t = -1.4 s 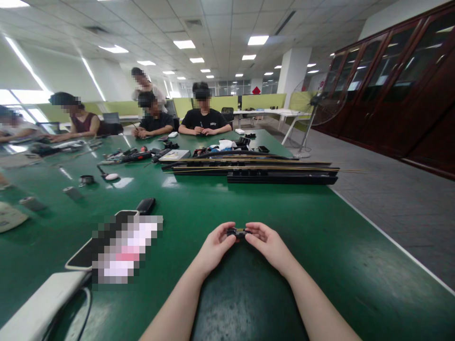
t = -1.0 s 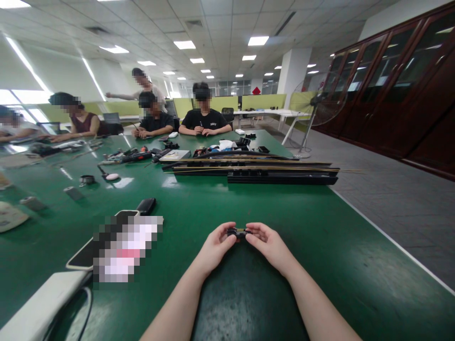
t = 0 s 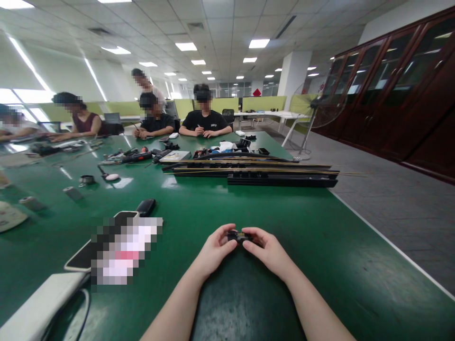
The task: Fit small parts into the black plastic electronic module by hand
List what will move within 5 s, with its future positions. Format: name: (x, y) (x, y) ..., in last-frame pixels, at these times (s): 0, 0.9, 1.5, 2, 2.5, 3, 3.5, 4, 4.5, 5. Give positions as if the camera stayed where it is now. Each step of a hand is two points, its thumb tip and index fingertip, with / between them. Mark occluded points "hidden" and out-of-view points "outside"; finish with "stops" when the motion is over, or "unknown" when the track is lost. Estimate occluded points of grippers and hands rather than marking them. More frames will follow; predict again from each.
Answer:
small gray metal part: (241, 235) (243, 236) (254, 226) (264, 219) (269, 216) (271, 216) (271, 216) (270, 217) (246, 231) (243, 240)
left hand: (238, 241)/(236, 227) (241, 247)/(238, 232) (241, 246)/(238, 231) (240, 245)/(235, 230) (240, 244)/(235, 230) (239, 244)/(234, 229) (240, 245)/(234, 228) (240, 246)/(234, 229) (241, 247)/(236, 230) (241, 250)/(238, 233)
right hand: (243, 242)/(241, 231) (245, 238)/(244, 232) (257, 228)/(258, 222) (267, 222)/(266, 216) (272, 219)/(271, 216) (273, 219)/(271, 216) (272, 219)/(272, 216) (272, 220)/(271, 217) (249, 235)/(247, 226) (247, 246)/(241, 239)

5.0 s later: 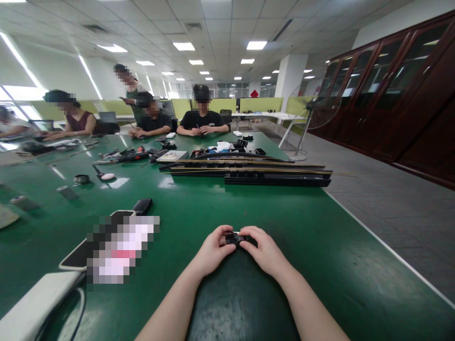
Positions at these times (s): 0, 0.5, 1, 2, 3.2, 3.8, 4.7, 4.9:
left hand: (236, 247)/(234, 230) (236, 247)/(234, 231) (230, 243)/(232, 226) (227, 241)/(230, 229) stops

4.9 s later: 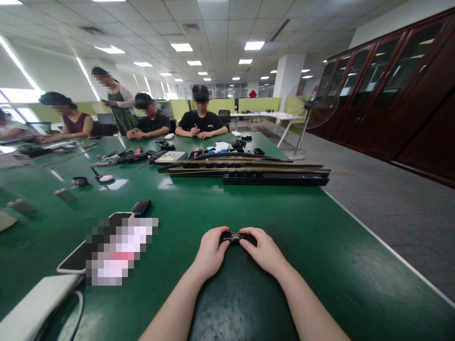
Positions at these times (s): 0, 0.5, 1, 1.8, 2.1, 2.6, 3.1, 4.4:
small gray metal part: (235, 236) (236, 236) (237, 240) (240, 235) (243, 230) (249, 223) (257, 218) (263, 215)
right hand: (243, 241)/(240, 232) (242, 243)/(239, 230) (239, 248)/(236, 237) (242, 240)/(240, 232) (243, 235)/(243, 228) (251, 225)/(252, 220) (260, 219)/(259, 216) (264, 217)/(264, 215)

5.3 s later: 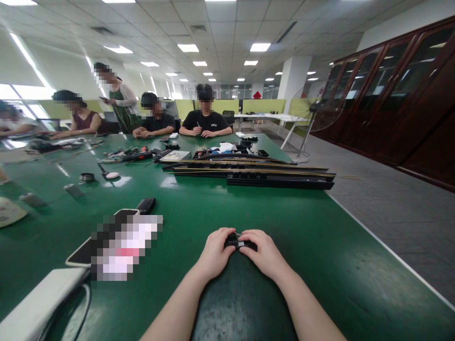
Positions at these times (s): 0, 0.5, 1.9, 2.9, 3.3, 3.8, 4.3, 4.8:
small gray metal part: (241, 243) (240, 241) (238, 245) (239, 245) (243, 241) (254, 232) (261, 229) (264, 226)
right hand: (242, 250)/(237, 242) (245, 248)/(241, 232) (243, 254)/(239, 239) (243, 254)/(240, 245) (248, 246)/(246, 237) (256, 238)/(257, 231) (264, 232)/(265, 227) (265, 232)/(266, 226)

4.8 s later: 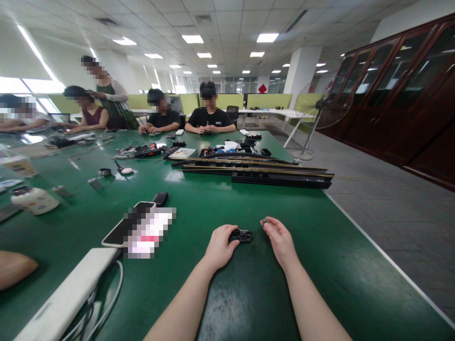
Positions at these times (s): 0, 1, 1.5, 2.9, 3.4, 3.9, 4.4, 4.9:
small gray metal part: (264, 220) (257, 223) (244, 232) stops
right hand: (265, 224)/(267, 219) (258, 227)/(259, 220) (249, 236)/(248, 229) stops

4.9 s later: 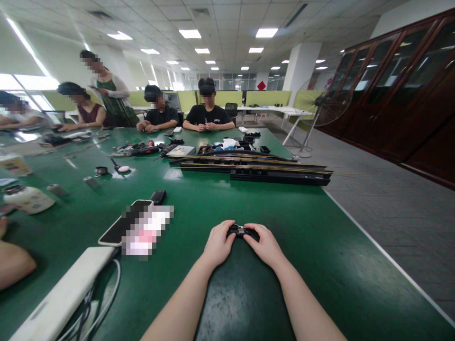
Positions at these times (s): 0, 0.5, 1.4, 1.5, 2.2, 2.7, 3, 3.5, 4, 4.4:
small gray metal part: (240, 229) (241, 229) (242, 235) (242, 235) (248, 226) (256, 219) (261, 218) stops
right hand: (246, 236)/(244, 227) (246, 237)/(244, 226) (245, 240)/(243, 233) (244, 239)/(243, 233) (249, 231)/(250, 225) (257, 224)/(258, 217) (264, 221)/(263, 215) stops

